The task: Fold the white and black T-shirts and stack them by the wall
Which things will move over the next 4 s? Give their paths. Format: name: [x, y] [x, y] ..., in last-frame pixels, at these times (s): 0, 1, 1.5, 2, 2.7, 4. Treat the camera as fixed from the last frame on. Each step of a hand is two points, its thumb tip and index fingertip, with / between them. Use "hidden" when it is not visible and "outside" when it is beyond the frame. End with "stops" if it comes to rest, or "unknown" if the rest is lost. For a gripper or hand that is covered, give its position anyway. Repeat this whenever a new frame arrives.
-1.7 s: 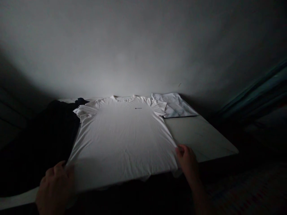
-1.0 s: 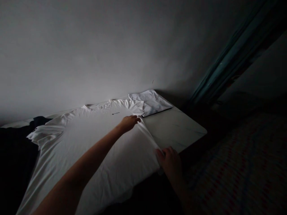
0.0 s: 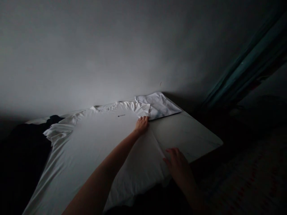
white T-shirt with small chest logo: [100, 149] [106, 148] [102, 149] [105, 148] [106, 158] [117, 151]
left hand: [148, 123]/[148, 119] [92, 138]/[88, 131] [79, 145]/[75, 137] [79, 145]/[75, 137] [45, 198]/[42, 197] [88, 182]/[93, 176]
right hand: [163, 154]/[163, 152] [101, 127]/[102, 121] [74, 122]/[76, 118] [76, 117]/[79, 114] [57, 136]/[48, 136] [91, 113]/[91, 113]

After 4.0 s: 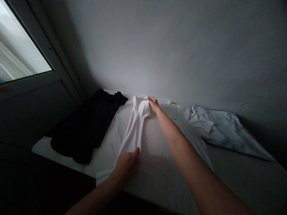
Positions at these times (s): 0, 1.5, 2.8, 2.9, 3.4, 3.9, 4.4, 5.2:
white T-shirt with small chest logo: [161, 149] [157, 142] [151, 145] [151, 145] [151, 144] [152, 143] stops
left hand: [135, 159]/[137, 156] [144, 97]/[144, 97] [145, 104]/[146, 101] [145, 103]/[146, 100] [142, 99]/[145, 98] [145, 107]/[145, 103] stops
right hand: [147, 100]/[146, 100] [157, 108]/[155, 106] [147, 115]/[148, 117] [148, 113]/[149, 115] [150, 112]/[155, 110] [157, 109]/[160, 111] [153, 109]/[153, 109] [158, 110]/[159, 111]

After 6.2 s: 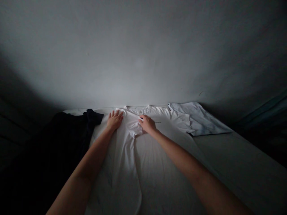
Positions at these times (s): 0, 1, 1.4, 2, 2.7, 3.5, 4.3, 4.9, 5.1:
white T-shirt with small chest logo: [144, 158] [145, 162] [146, 162] [162, 162] [172, 179] [171, 180] [157, 162] [162, 163] [163, 165]
left hand: [122, 117]/[122, 112] [141, 129]/[140, 120] [141, 131]/[139, 121] [130, 207]/[126, 200] outside outside [115, 153]/[113, 154] [118, 191]/[112, 195] [116, 198]/[109, 199]
right hand: [139, 120]/[139, 117] [143, 122]/[143, 119] [140, 123]/[139, 117] [136, 163]/[130, 163] outside outside [133, 154]/[135, 152] [134, 188]/[143, 202] [137, 190]/[144, 200]

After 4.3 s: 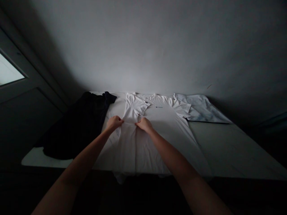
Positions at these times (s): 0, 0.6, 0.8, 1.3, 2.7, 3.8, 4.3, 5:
white T-shirt with small chest logo: [152, 133] [155, 131] [155, 132] [155, 133] [146, 131] [152, 130] [155, 128] [146, 129]
left hand: [123, 121]/[121, 122] [123, 140]/[119, 143] [121, 143]/[117, 144] [133, 127]/[137, 121] [130, 94]/[128, 95] [184, 104]/[182, 108] unknown
right hand: [135, 124]/[137, 124] [133, 141]/[137, 147] [134, 142]/[138, 147] [123, 174]/[119, 156] [161, 95]/[160, 96] [184, 108]/[187, 109] [179, 114]/[182, 110] [167, 129]/[165, 128]

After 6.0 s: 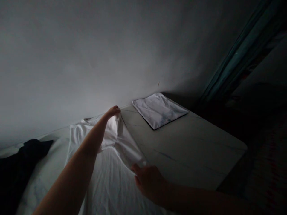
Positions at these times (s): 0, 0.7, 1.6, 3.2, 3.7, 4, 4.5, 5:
white T-shirt with small chest logo: [105, 164] [105, 165] [104, 169] [107, 161] [107, 161] [107, 161] [106, 165] [108, 173]
left hand: [120, 111]/[119, 111] [119, 114]/[119, 112] [113, 117]/[113, 117] [99, 134]/[97, 129] [118, 113]/[117, 111] [119, 110]/[118, 110] [118, 113]/[117, 111] [107, 141]/[108, 137]
right hand: [139, 177]/[132, 170] [133, 177]/[126, 170] [125, 154]/[122, 151] [120, 111]/[119, 111] [125, 142]/[120, 136] [124, 163]/[122, 146] [123, 163]/[123, 148] [111, 142]/[110, 141]

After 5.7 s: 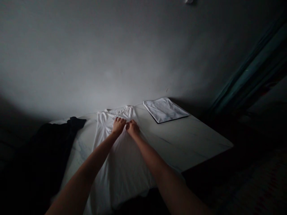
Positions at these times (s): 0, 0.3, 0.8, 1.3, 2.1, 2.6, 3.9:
white T-shirt with small chest logo: [122, 145] [120, 145] [122, 147] [122, 151] [121, 150] stops
left hand: [124, 124]/[126, 124] [122, 126]/[126, 124] [138, 143]/[143, 140] [143, 153]/[147, 153] [133, 154]/[138, 157] [129, 134]/[130, 131] outside/[108, 214]
right hand: [127, 125]/[126, 125] [126, 129]/[128, 123] [152, 153]/[150, 151] [164, 172]/[164, 169] [148, 161]/[144, 159] [139, 135]/[138, 128] [161, 187]/[153, 193]

